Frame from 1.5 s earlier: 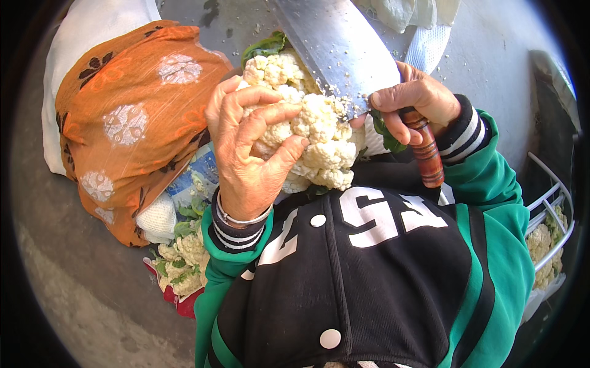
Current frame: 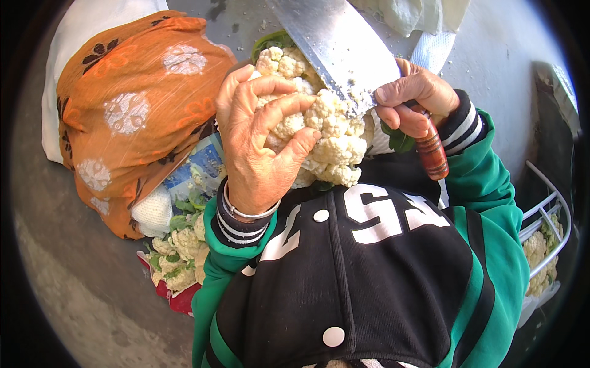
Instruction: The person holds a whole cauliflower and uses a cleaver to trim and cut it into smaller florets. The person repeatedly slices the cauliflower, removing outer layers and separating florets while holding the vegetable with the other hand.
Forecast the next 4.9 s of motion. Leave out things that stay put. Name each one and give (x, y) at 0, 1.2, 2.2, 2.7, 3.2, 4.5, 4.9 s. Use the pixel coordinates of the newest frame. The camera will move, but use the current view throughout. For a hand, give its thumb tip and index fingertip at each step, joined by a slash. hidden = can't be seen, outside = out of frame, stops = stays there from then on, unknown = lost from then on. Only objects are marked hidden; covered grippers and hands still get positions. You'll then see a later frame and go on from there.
cleaver with wooden handle: (358, 60) (365, 71) (399, 66) (390, 62) (391, 60) (371, 57) (365, 60)
right hand: (367, 85)/(387, 117) (369, 95)/(372, 114) (397, 93)/(389, 91) (388, 87)/(374, 86) (387, 83)/(373, 82) (380, 90)/(368, 95) (372, 82)/(365, 98)

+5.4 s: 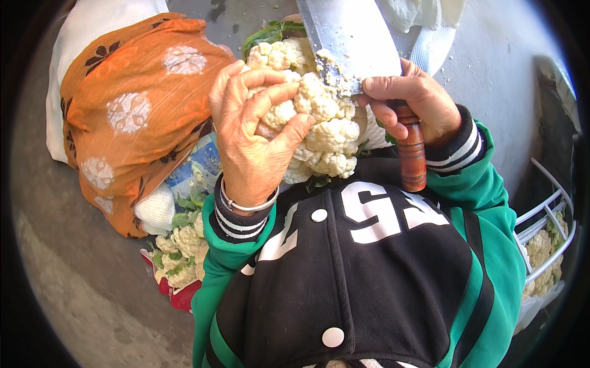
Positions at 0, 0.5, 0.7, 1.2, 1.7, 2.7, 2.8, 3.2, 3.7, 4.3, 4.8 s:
cleaver with wooden handle: (361, 55) (363, 55) (359, 54) (374, 47) (400, 48) (386, 71) (385, 71) (385, 72) (381, 70) (376, 66) (375, 65)
left hand: (303, 119)/(292, 93) (303, 115)/(292, 91) (304, 117)/(292, 92) (298, 109)/(283, 85) (297, 102)/(275, 76) (297, 106)/(275, 83) stops
right hand: (359, 77)/(357, 98) (359, 83)/(359, 93) (358, 82)/(360, 90) (381, 66)/(385, 84) (397, 71)/(391, 72) (384, 99)/(366, 91) (384, 99)/(364, 91) (382, 100)/(363, 93) (375, 99)/(360, 95) (367, 96)/(352, 94) (372, 95)/(357, 92)

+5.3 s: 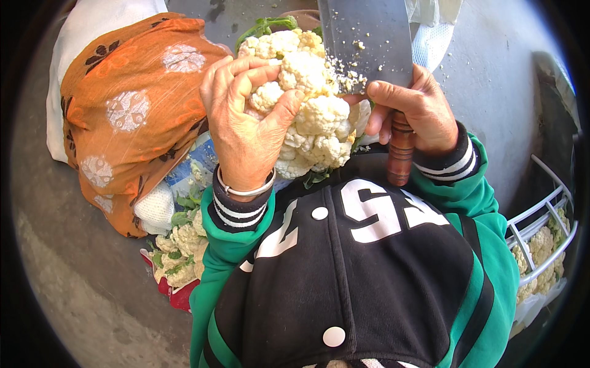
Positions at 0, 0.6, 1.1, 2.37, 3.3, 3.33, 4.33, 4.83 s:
whole cauliflower with green leaves: (301, 99) (301, 99) (302, 99) (299, 100) (301, 100) (301, 100) (299, 97) (287, 102)
cleaver with wooden handle: (371, 55) (369, 53) (363, 52) (354, 55) (359, 50) (359, 50) (439, 28) (457, 14)
left hand: (294, 97)/(274, 77) (295, 99)/(275, 78) (294, 100)/(276, 81) (296, 99)/(278, 79) (299, 107)/(285, 83) (299, 106)/(285, 82) (297, 98)/(283, 65) (290, 88)/(276, 55)
right hand: (371, 87)/(355, 84) (368, 84)/(353, 81) (361, 79)/(347, 81) (361, 81)/(359, 88) (358, 73)/(356, 91) (359, 74)/(358, 92) (422, 39)/(412, 51) (440, 38)/(434, 41)

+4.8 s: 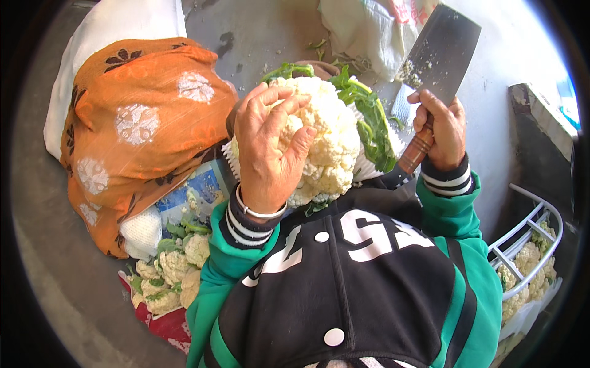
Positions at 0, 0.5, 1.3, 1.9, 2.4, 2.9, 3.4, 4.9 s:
whole cauliflower with green leaves: (306, 136) (300, 111) (297, 139) (303, 139) (308, 125) (305, 126) (307, 131) (300, 126)
cleaver with wooden handle: (438, 68) (467, 70) (384, 101) (401, 117) (398, 119) (400, 112) (389, 115) (366, 108)
left hand: (314, 124)/(307, 96) (429, 88)/(438, 63) (253, 123)/(240, 100) (249, 111)/(247, 101) (254, 95)/(256, 94) (246, 91)/(247, 89) (327, 158)/(302, 136) (308, 132)/(297, 117)
right hand: (424, 89)/(419, 92) (435, 104)/(430, 101) (368, 124)/(362, 111) (386, 136)/(377, 124) (382, 132)/(376, 121) (385, 138)/(379, 125) (378, 141)/(370, 129) (351, 135)/(343, 128)

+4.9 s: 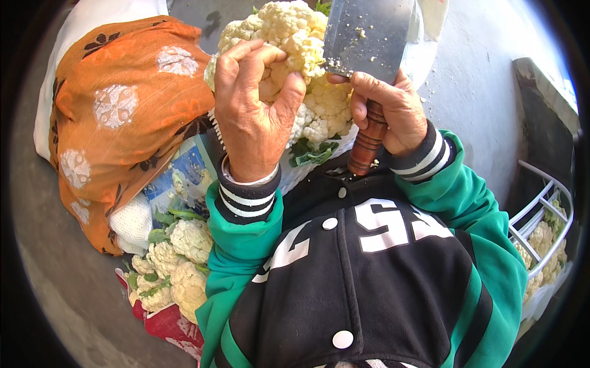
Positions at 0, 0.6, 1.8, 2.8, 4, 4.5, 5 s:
cleaver with wooden handle: (369, 44) (374, 43) hidden (379, 21) (367, 28) (365, 32) (367, 34)
left hand: (297, 77)/(281, 57) (297, 78)/(282, 59) (314, 106)/(297, 84) (299, 83)/(278, 68) (301, 90)/(287, 76) (305, 94)/(291, 80) (306, 95)/(294, 82)

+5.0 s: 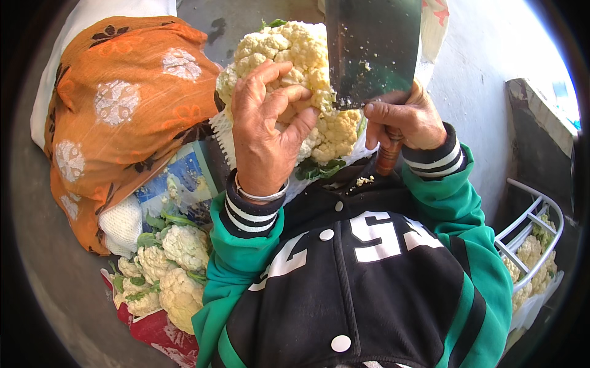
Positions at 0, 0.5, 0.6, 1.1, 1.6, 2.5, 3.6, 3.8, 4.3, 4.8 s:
cleaver with wooden handle: (374, 57) (384, 59) (386, 58) (388, 60) (393, 63) (385, 66) (376, 69) (374, 67) (346, 40) (344, 36)
left hand: (312, 111)/(302, 98) (309, 110)/(300, 97) (310, 109)/(301, 96) (316, 109)/(305, 95) (314, 108)/(307, 93) (314, 112)/(311, 100) (312, 118)/(310, 106) (320, 121)/(312, 104) (313, 122)/(305, 105) (310, 122)/(301, 109)
right hand: (362, 110)/(360, 111) (368, 106)/(363, 105) (368, 107)/(364, 105) (369, 104)/(363, 113) (372, 107)/(365, 110) (375, 111)/(369, 115) (378, 124)/(369, 125) (378, 127)/(368, 126) (365, 131)/(353, 118) (363, 136)/(348, 127)

